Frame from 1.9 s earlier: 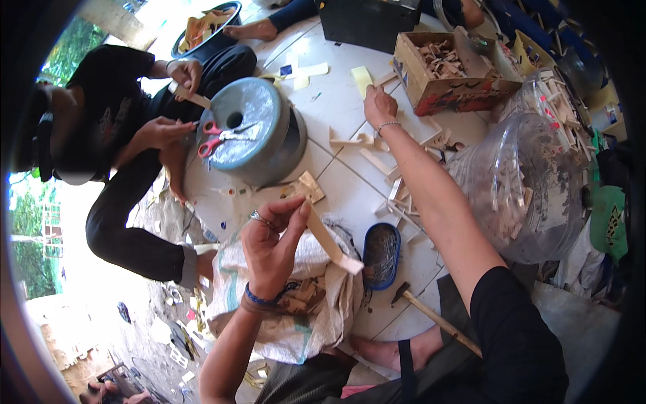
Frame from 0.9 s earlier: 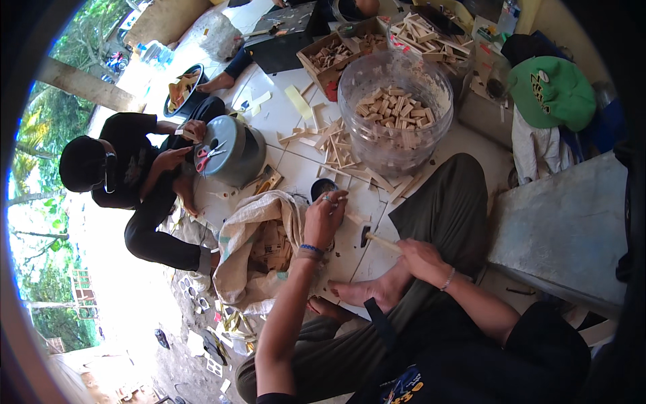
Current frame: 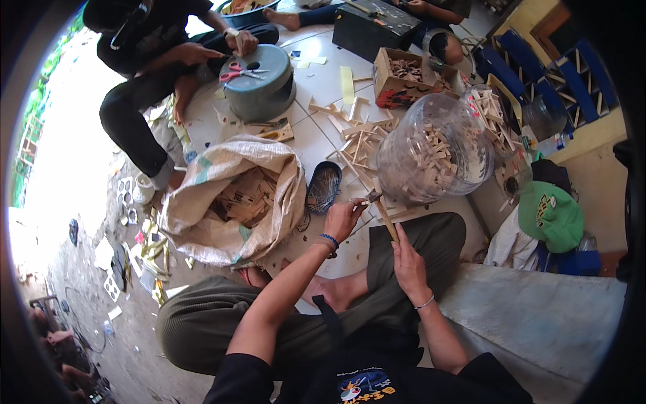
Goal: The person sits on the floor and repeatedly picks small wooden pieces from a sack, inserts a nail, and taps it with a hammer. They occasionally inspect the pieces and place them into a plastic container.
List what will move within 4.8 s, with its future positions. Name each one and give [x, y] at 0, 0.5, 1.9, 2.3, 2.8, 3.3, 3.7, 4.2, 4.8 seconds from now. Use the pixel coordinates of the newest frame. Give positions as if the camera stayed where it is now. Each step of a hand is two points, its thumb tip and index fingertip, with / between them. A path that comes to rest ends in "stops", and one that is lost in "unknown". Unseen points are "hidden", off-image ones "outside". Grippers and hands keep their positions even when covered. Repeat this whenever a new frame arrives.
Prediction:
wooden-handled hammer: [386, 218] [379, 220] [411, 286] hidden hidden hidden hidden hidden hidden
wooden strip with end block: [361, 203] [360, 204] [359, 216] [359, 216] [387, 222] [367, 230] [361, 229] [357, 229] [353, 229]
left hand: [364, 206]/[363, 200] [365, 206]/[365, 200] [350, 158]/[350, 157] [336, 162]/[343, 159] [365, 220]/[365, 208] [360, 227]/[360, 217] [360, 229]/[360, 216] stops
right hand: [394, 245]/[399, 225] [392, 244]/[395, 219] [405, 284]/[415, 271] [342, 218]/[347, 212] [389, 221]/[381, 220] [373, 217]/[370, 216] stops

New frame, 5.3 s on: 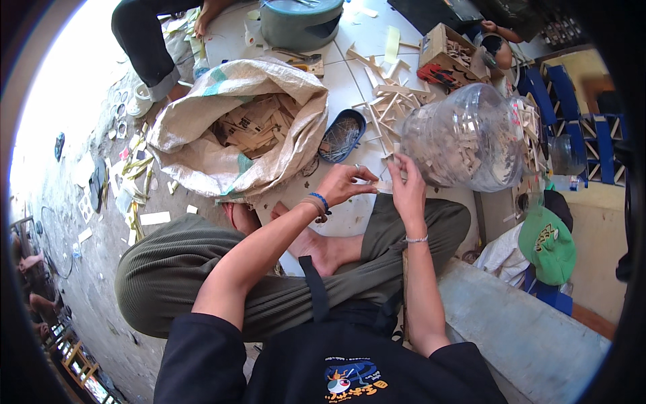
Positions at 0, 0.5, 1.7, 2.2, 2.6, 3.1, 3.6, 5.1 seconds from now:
wooden strip with end block: [384, 186] [335, 176] [357, 190] [362, 191] [355, 191] [352, 191] [350, 192] [375, 188]
right hand: [390, 163]/[393, 158] [347, 139]/[351, 135] [389, 182]/[387, 172] [386, 184]/[386, 180] [385, 185]/[386, 181] [383, 184]/[383, 182] [382, 183]/[383, 180] [384, 178]/[384, 176]

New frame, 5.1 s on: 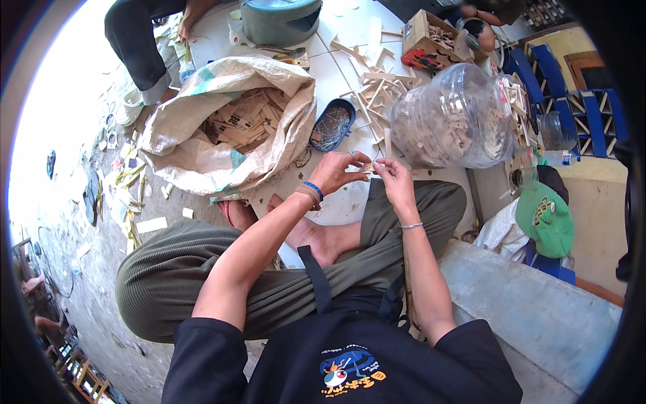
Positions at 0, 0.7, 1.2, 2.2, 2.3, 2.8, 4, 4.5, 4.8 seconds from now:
wooden-handled hammer: [408, 288] [408, 288] [408, 288] [394, 194] [397, 192] [398, 194] [406, 173] [390, 154] [390, 151]
right hand: [377, 164]/[377, 162] [373, 163]/[376, 162] [422, 212]/[423, 211] [393, 227]/[403, 201] [394, 227]/[405, 201] [395, 226]/[403, 201] [397, 195]/[405, 183] [372, 161]/[376, 174] [372, 163]/[377, 176]

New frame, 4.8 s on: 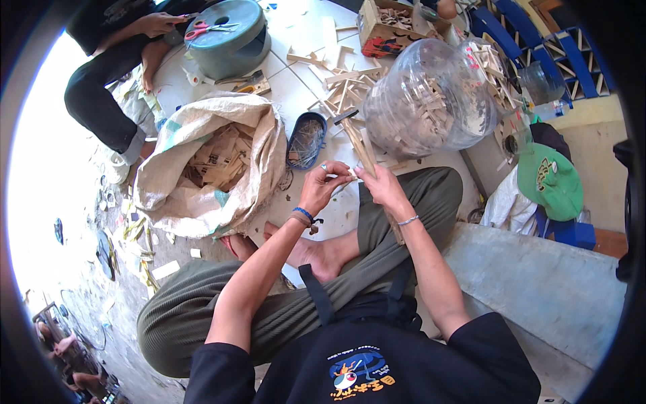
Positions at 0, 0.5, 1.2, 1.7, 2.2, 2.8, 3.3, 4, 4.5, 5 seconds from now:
wooden-handled hammer: [363, 157] [381, 170] [377, 201] [390, 193] [383, 195] [377, 197] [384, 191] [385, 193] [374, 197] [374, 198]
right hand: [355, 168]/[365, 179] [387, 199]/[392, 170] [393, 232]/[393, 206] [395, 220]/[400, 193] [390, 222]/[394, 195] [390, 225]/[389, 199] [394, 224]/[394, 199] [392, 226]/[392, 201] [392, 226]/[387, 201] [390, 225]/[386, 200]

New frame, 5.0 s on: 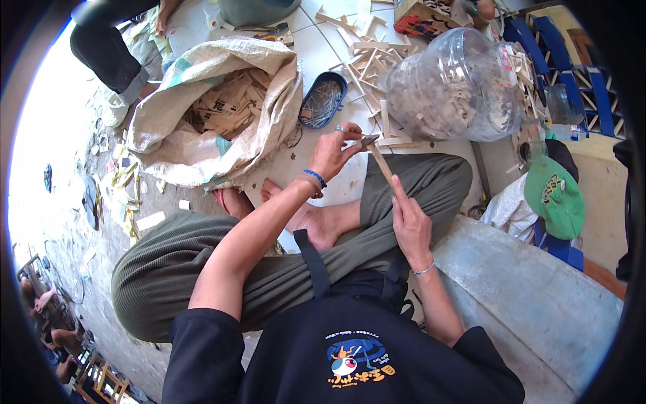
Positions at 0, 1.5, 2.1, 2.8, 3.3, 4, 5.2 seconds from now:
wooden-handled hammer: [386, 171] [553, 146] [451, 180] [405, 204] [429, 218] [409, 189] [409, 189]
wooden strip with end block: [364, 142] [453, 187] [381, 118] hidden hidden hidden hidden
left hand: [362, 146]/[357, 130] [450, 215]/[484, 168] [380, 130]/[385, 116] [290, 62]/[288, 50] [214, 138]/[210, 128] [236, 147]/[238, 119] [216, 139]/[217, 126]
right hand: [396, 202]/[398, 175] [491, 180]/[472, 175] [429, 201]/[438, 188] [399, 224]/[408, 214] [411, 246]/[431, 232] [247, 126]/[237, 117] [245, 129]/[250, 120]

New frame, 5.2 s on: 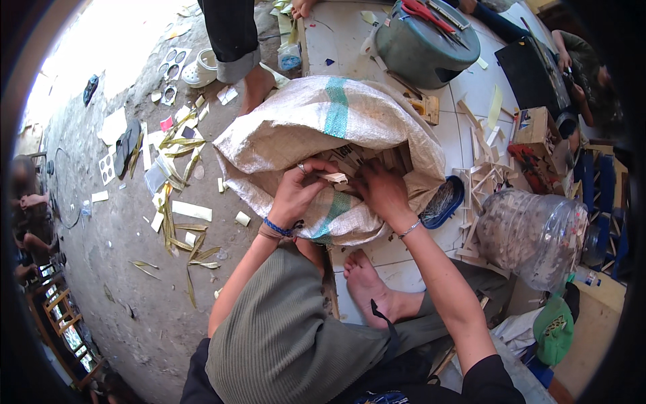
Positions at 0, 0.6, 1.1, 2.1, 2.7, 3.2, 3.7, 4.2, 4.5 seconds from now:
flat wooden strip: [334, 178] [333, 170] [350, 189] [347, 193] [346, 195] [343, 203] [348, 201] [360, 193] hidden
flat wooden strip: hidden [354, 186] [387, 186] [352, 195] [350, 195] [347, 202] [352, 200] [420, 238] [464, 249]
left hand: [325, 183]/[332, 169] [334, 177]/[329, 157] [331, 169]/[338, 161] [347, 200]/[349, 182] [345, 199]/[348, 181] [341, 205]/[343, 188] [344, 202]/[346, 187] [369, 208]/[371, 193] [335, 178]/[333, 161]
right hand: [354, 184]/[361, 176] [362, 188]/[366, 176] [404, 190]/[397, 191] [366, 215]/[365, 206] [366, 210]/[361, 203] [363, 216]/[358, 211] [368, 212]/[363, 208] [426, 250]/[424, 242] [466, 262]/[466, 260]

